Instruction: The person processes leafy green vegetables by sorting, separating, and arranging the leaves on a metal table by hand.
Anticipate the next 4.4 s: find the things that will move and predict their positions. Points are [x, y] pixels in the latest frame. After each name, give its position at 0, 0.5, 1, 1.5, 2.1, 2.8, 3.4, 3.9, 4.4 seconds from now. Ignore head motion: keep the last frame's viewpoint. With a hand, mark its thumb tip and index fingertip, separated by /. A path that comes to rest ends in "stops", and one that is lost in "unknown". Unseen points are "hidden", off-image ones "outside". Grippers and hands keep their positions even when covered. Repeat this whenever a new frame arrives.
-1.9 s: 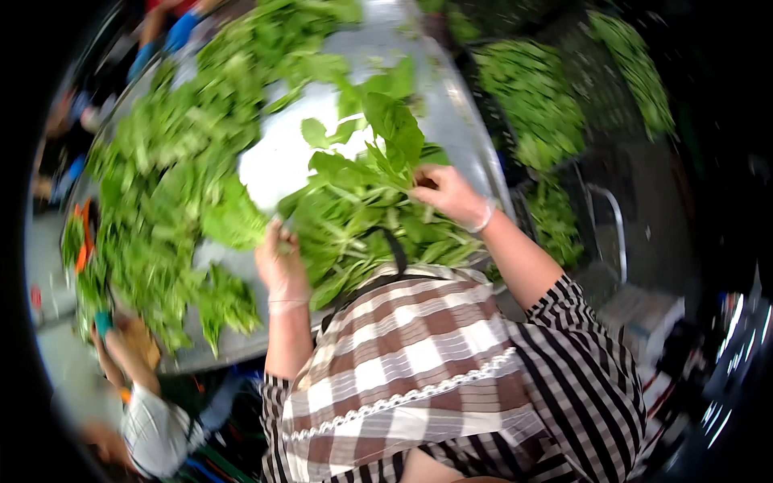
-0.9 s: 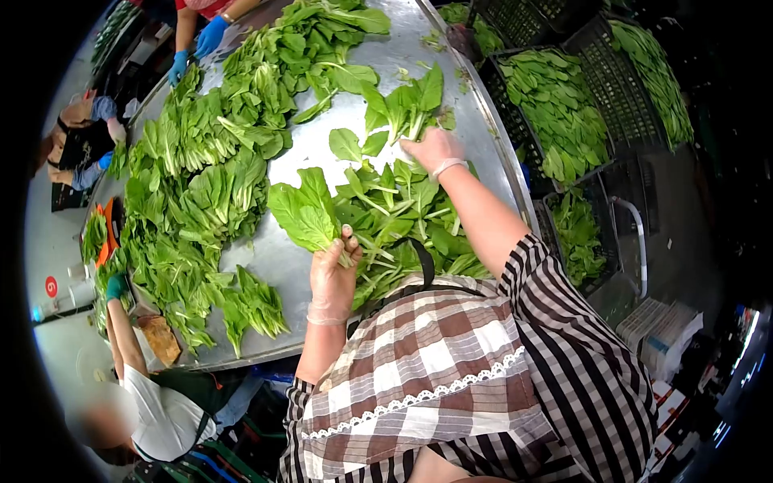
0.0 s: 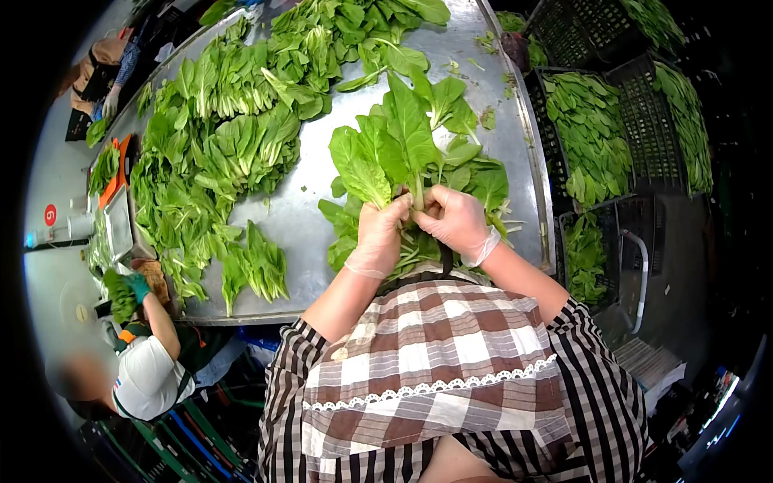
light green bok choy bunch: [362, 163] [369, 167] [376, 173] [361, 168] [346, 171] [358, 178] [353, 174] [341, 176] [335, 188]
long-leafed bok choy: [408, 133] [423, 138] [441, 151] [606, 239] hidden hidden hidden hidden hidden
round-leafed bok choy sprig: [442, 99] [442, 99] [442, 99] [442, 99] [426, 97] [365, 172] [348, 186] [339, 187] [367, 216]
left hand: [409, 198]/[406, 186] [411, 204]/[409, 197] [416, 203]/[412, 198] [391, 191]/[391, 198] [378, 187]/[381, 195] [402, 195]/[401, 187] [395, 207]/[393, 198] [382, 212]/[385, 201] [368, 218]/[374, 211]
right hand: [417, 215]/[431, 209] [417, 211]/[421, 209] [443, 207]/[445, 206] [593, 249]/[598, 249] [432, 125]/[445, 126] [415, 194]/[417, 186] [406, 204]/[410, 197] [404, 202]/[403, 199] [394, 209]/[394, 212]

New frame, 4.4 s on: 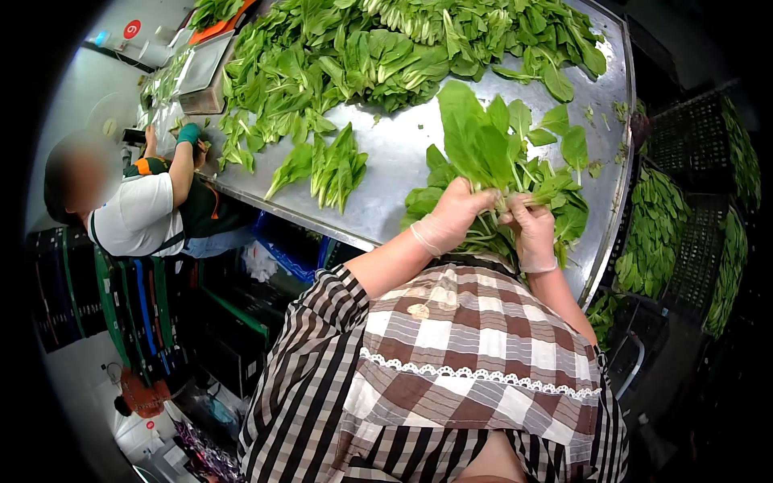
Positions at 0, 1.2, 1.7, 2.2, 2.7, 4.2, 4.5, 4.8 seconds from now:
light green bok choy bunch: [475, 147] [377, 164] [381, 179] stops
large green leaf: hidden hidden hidden hidden hidden [450, 132] [462, 137] [472, 139]
small bok choy sprig: hidden hidden [331, 159] [323, 153] [321, 150] [403, 143] [404, 142] [423, 149]
left hand: [495, 192]/[501, 189] [376, 197]/[371, 172] [329, 189]/[322, 181] [322, 182]/[315, 179] [320, 184]/[315, 179] [405, 187]/[414, 184] [414, 190]/[423, 176] [420, 179]/[431, 177]
right hand: [514, 198]/[511, 201] [513, 244]/[513, 217] [530, 233]/[532, 208] [494, 235]/[498, 210] [489, 236]/[494, 212] [430, 156]/[431, 155] [450, 153]/[449, 152] [456, 155]/[455, 152]

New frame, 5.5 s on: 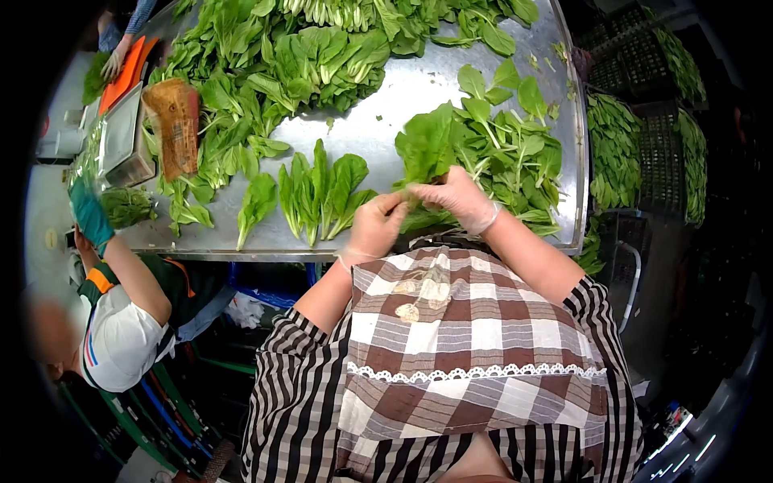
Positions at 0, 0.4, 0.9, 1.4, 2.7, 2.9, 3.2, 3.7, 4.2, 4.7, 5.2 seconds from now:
large green leaf: [429, 145] [586, 170] hidden hidden hidden hidden hidden hidden hidden hidden hidden
slender bok choy leaves: hidden hidden hidden hidden [445, 97] [454, 103] [458, 116] [593, 151] hidden hidden hidden
small bok choy bunch: hidden hidden hidden hidden [402, 97] [407, 93] [413, 94] [410, 101] [424, 96] [427, 113] [417, 125]
oval bok choy leaves: hidden hidden hidden hidden hidden hidden hidden hidden hidden [463, 111] [498, 145]
left hand: [407, 209]/[407, 196] [376, 200]/[371, 176] [346, 212]/[340, 188] [342, 147]/[329, 132] [419, 146]/[417, 152] [438, 144]/[437, 143] [444, 150]/[445, 143] [418, 147]/[410, 144] [420, 129]/[419, 134] [432, 155]/[427, 150] [445, 163]/[447, 152]
right hand: [416, 188]/[418, 190] [560, 182]/[556, 179] [587, 220]/[587, 214] [419, 189]/[414, 176] [442, 135]/[450, 131] [450, 151]/[454, 146] [451, 165]/[451, 159] [567, 184]/[564, 180] [575, 195]/[574, 188] [447, 165]/[448, 161] [461, 160]/[456, 159]

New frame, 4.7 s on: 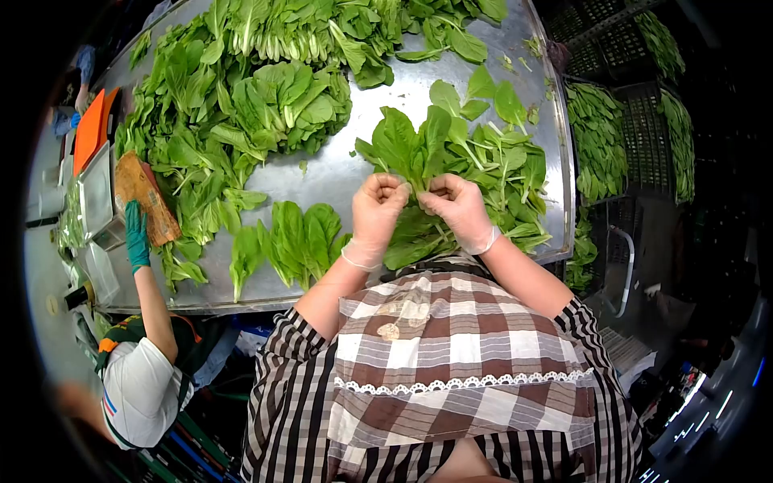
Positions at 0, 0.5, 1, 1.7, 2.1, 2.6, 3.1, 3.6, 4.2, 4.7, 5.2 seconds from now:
small bok choy bunch: [399, 145] [389, 159] [354, 171] [225, 131] [239, 146] [285, 216] [309, 201] [304, 214] [318, 195] [325, 192] [331, 192]
oval bok choy leaves: [435, 139] [472, 171] [484, 150] hidden hidden hidden hidden hidden hidden hidden hidden
handful of narrow bok choy: hidden hidden hidden [276, 105] [273, 121] [351, 177] [357, 161] [351, 168] hidden hidden hidden
left hand: [407, 187]/[402, 182] [421, 196]/[421, 183] [393, 181]/[392, 173] [248, 126]/[241, 124] [265, 146]/[261, 138] [307, 216]/[304, 206] [340, 201]/[342, 189] [320, 212]/[328, 206] [350, 198]/[349, 190] [358, 201]/[359, 188] [370, 201]/[362, 184]
right hand: [423, 196]/[423, 191] [436, 191]/[432, 189] [450, 178]/[448, 174] [297, 117]/[302, 114] [288, 135]/[292, 132] [383, 190]/[382, 180] [389, 183]/[383, 180] [375, 188]/[386, 179] [380, 193]/[378, 192] [379, 202]/[375, 202] [381, 190]/[381, 196]

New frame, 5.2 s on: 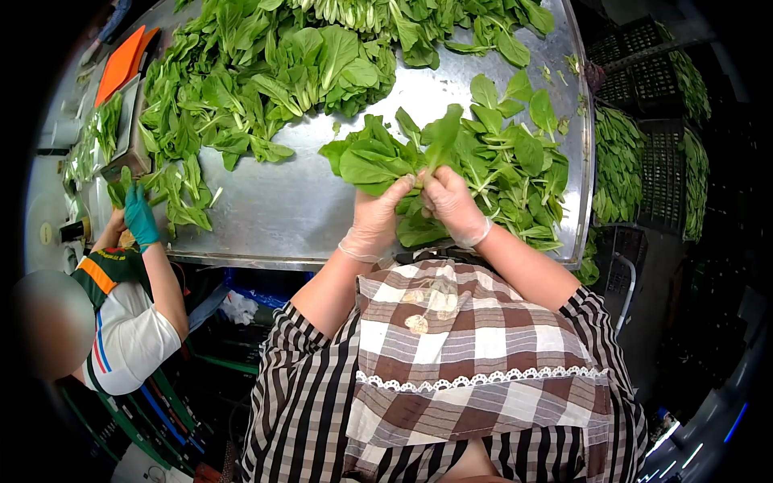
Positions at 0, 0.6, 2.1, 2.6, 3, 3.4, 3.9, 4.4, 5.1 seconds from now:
small bok choy bunch: [368, 163] [304, 181] [305, 178] [304, 176] [313, 177] [301, 177] [263, 148] [273, 114] [308, 189]
handful of narrow bok choy: hidden [373, 152] [371, 154] [373, 153] [402, 132] [607, 189] hidden hidden hidden
large bok choy bunch: [335, 65] [335, 65] [335, 65] [335, 65] [335, 65] [335, 65] [335, 65] [312, 62] [304, 80]
left hand: [409, 180]/[402, 162] [326, 179]/[333, 175] [327, 179]/[335, 172] [333, 179]/[335, 173] [343, 178]/[343, 169] [332, 195]/[327, 192] [296, 149]/[288, 143] [305, 115]/[294, 111] [364, 169]/[354, 151]
right hand: [421, 173]/[417, 180] [408, 183]/[420, 172] [386, 195]/[401, 189] [396, 175]/[406, 159] [433, 155]/[434, 157] [602, 219]/[595, 212] [548, 166]/[545, 156] [333, 84]/[339, 77] [383, 143]/[376, 125]

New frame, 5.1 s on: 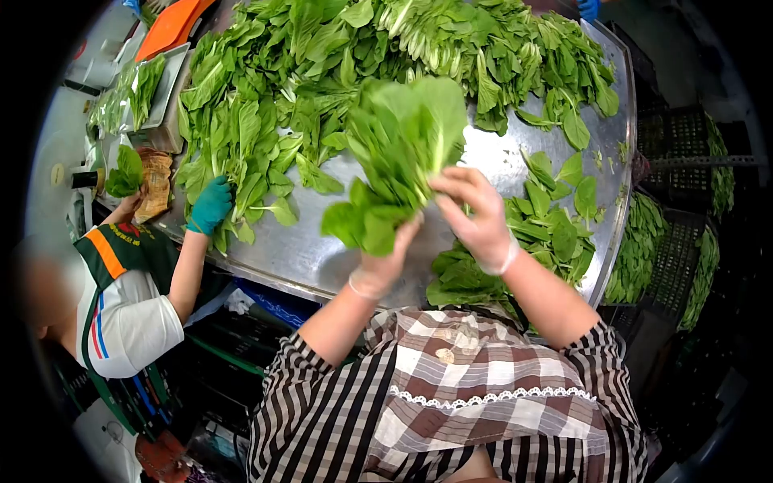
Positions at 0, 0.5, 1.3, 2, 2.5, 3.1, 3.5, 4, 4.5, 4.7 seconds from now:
small bok choy bunch: [362, 223] [409, 233] [392, 221] [398, 218] [395, 212] [380, 212] [360, 220] [395, 213] [424, 199] [429, 199]
large bok choy bunch: [408, 139] [433, 193] [462, 211] [462, 211] [462, 211] [462, 211] [438, 205] [464, 223] hidden hidden
broad round bok choy leaf: hidden [448, 173] [455, 175] [434, 193] [417, 197] hidden hidden hidden hidden hidden
left hand: [420, 216]/[413, 197] [430, 264]/[425, 256] [425, 237]/[425, 234] [434, 235]/[432, 231] [421, 240]/[416, 223] [411, 240]/[411, 229] [388, 238]/[388, 232] [426, 235]/[430, 226] [431, 239]/[440, 233] [428, 232]/[435, 230]
right hand: [443, 197]/[439, 179] [449, 217]/[458, 211] [459, 213]/[473, 208] [455, 235]/[444, 246] [432, 236]/[435, 236] [443, 229]/[444, 228] [441, 220]/[449, 217] [456, 228]/[448, 233] [449, 243]/[453, 236] [447, 244]/[454, 239]

